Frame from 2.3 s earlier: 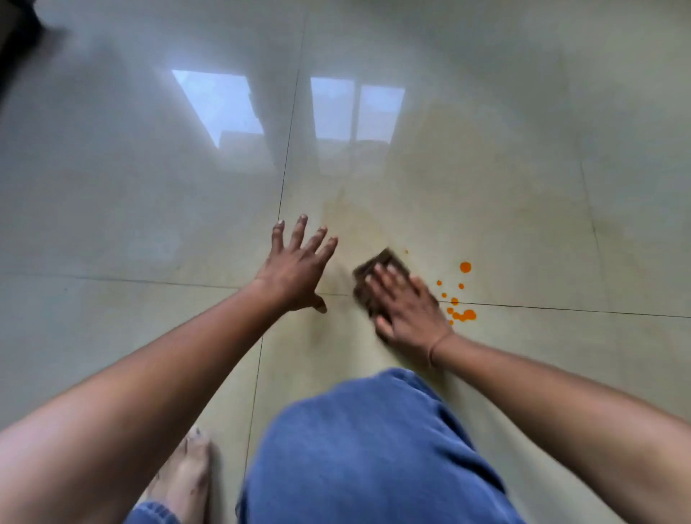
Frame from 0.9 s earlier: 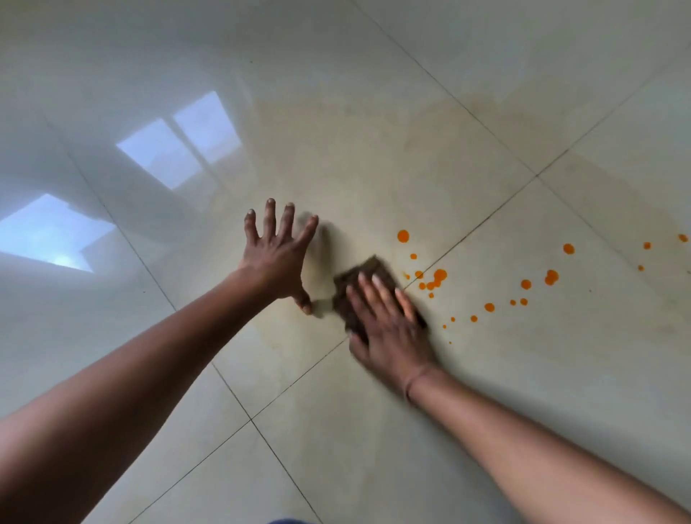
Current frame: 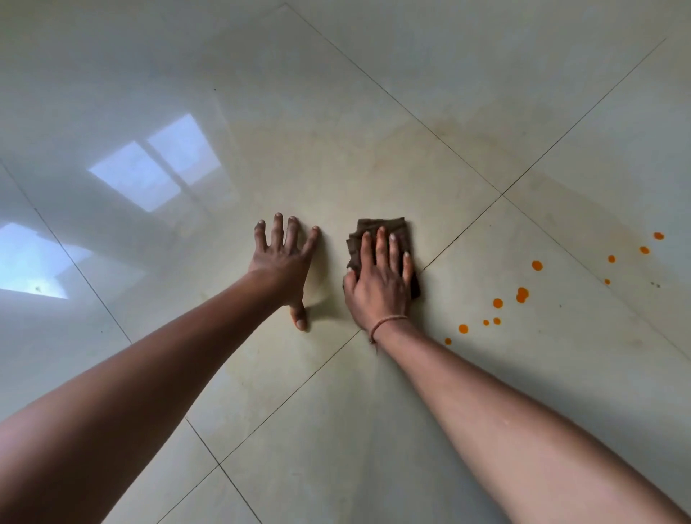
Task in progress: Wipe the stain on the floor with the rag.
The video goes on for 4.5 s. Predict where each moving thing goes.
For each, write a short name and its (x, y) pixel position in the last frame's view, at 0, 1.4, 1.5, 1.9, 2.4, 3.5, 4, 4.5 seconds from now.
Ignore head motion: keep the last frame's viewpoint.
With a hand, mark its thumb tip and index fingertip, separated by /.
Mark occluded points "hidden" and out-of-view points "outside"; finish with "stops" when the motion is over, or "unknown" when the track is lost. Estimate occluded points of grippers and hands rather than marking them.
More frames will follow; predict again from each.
brown folded rag: (381, 255) (418, 317) (428, 270) (447, 273) (454, 278) (510, 312) (514, 265) (544, 275)
left hand: (303, 328)/(310, 223) (323, 308)/(355, 219) (322, 302)/(366, 223) (358, 326)/(369, 222) (357, 329)/(417, 244) (442, 314)/(462, 215) (452, 304)/(461, 206) (453, 304)/(463, 206)
right hand: (351, 273)/(367, 235) (399, 350)/(401, 303) (400, 293)/(414, 255) (418, 292)/(434, 258) (428, 302)/(442, 263) (485, 338)/(496, 295) (489, 286)/(504, 251) (512, 295)/(530, 261)

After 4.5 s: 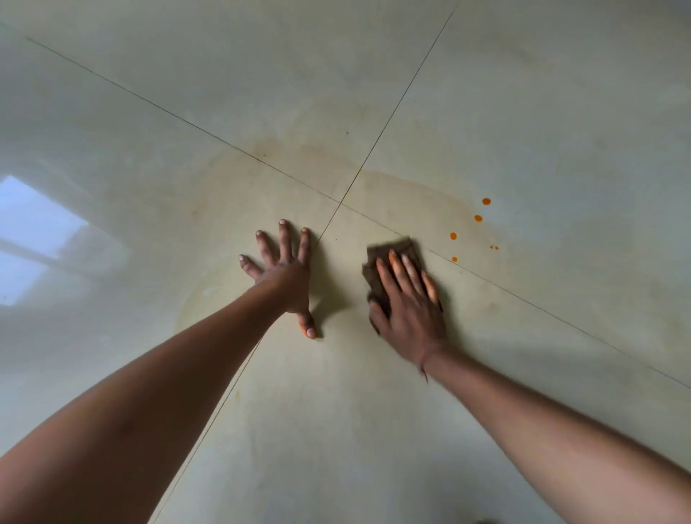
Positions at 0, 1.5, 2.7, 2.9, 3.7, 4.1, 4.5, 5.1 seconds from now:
brown folded rag: (397, 276) (440, 297) (493, 221) (448, 273) (499, 197) (470, 184) (422, 172) (273, 197)
left hand: (317, 338)/(302, 230) (391, 334)/(373, 252) (398, 302)/(393, 212) (400, 301)/(394, 212) (401, 302)/(393, 210) (397, 298)/(386, 210) (326, 284)/(282, 200) (272, 289)/(206, 222)
right hand: (375, 305)/(383, 264) (446, 336)/(426, 305) (472, 241)/(476, 214) (455, 305)/(433, 269) (476, 209)/(484, 186) (446, 199)/(456, 174) (399, 190)/(408, 163) (271, 234)/(258, 199)

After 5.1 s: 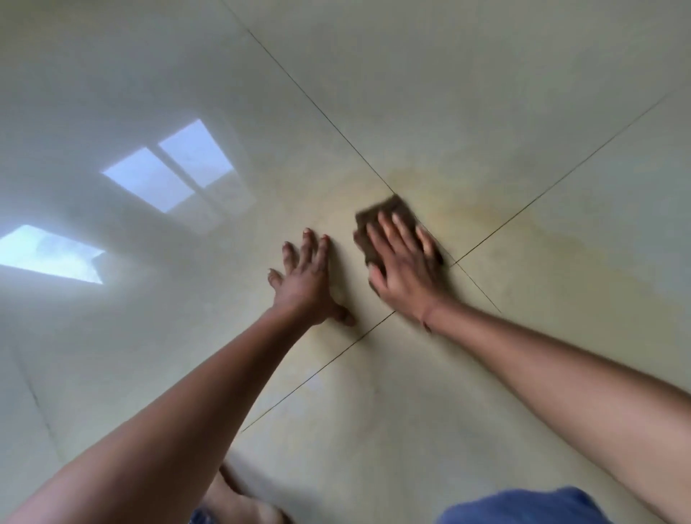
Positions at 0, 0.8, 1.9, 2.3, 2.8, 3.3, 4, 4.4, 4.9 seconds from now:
brown folded rag: (391, 232) (262, 304) (207, 403) (301, 327) (298, 330) (212, 407) (53, 478) (33, 451) (88, 355)
left hand: (353, 321)/(321, 233) (225, 399)/(159, 355) (160, 497)/(84, 425) (227, 451)/(163, 367) (271, 437)/(210, 345) (131, 509)/(32, 472) outside outside unknown
right hand: (374, 268)/(376, 228) (254, 343)/(242, 298) (225, 440)/(195, 400) (295, 360)/(281, 317) (295, 370)/(284, 323) (233, 453)/(200, 414) (77, 513)/(39, 484) (55, 482)/(28, 452) (72, 390)/(64, 347)

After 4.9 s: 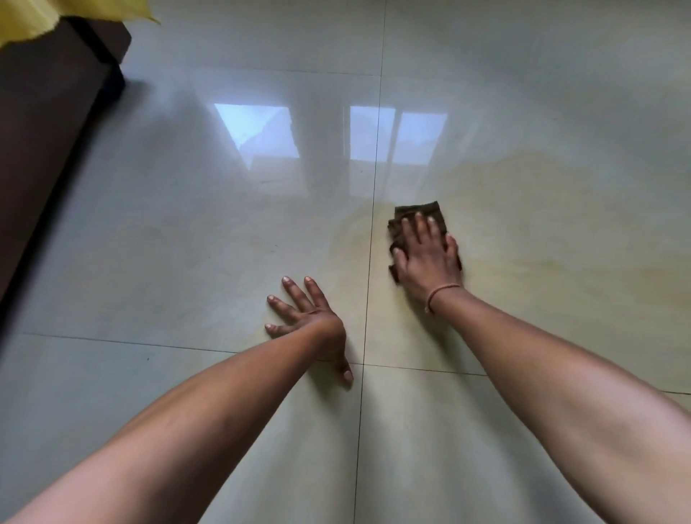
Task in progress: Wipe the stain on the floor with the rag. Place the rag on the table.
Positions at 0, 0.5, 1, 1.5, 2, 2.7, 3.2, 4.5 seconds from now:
brown folded rag: (421, 238) (422, 273) (510, 278) (563, 274) (605, 258) (650, 375) outside hidden
right hand: (396, 251)/(406, 220) (416, 297)/(409, 260) (488, 306)/(488, 271) (550, 300)/(548, 265) (576, 263)/(594, 238) (618, 380)/(640, 348) outside unknown

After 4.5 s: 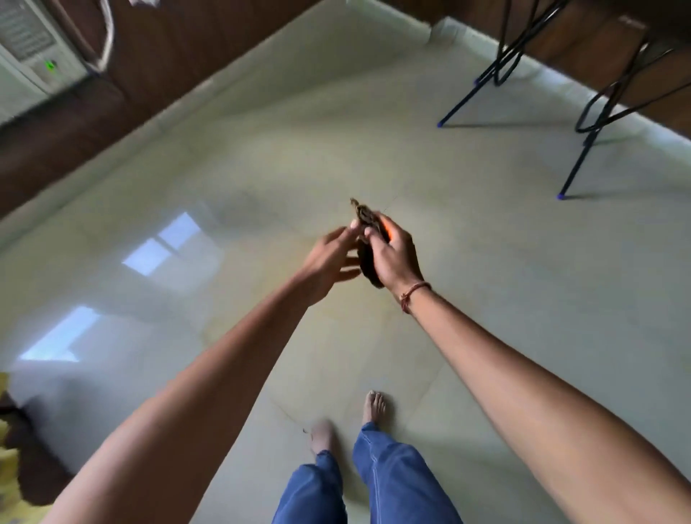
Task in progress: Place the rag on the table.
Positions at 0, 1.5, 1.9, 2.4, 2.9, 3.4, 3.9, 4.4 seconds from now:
brown folded rag: (368, 246) outside outside outside outside (642, 20) outside outside
left hand: (359, 222)/(370, 237) outside outside outside outside outside outside outside
right hand: (367, 229)/(363, 215) outside outside outside outside (687, 2)/outside outside outside

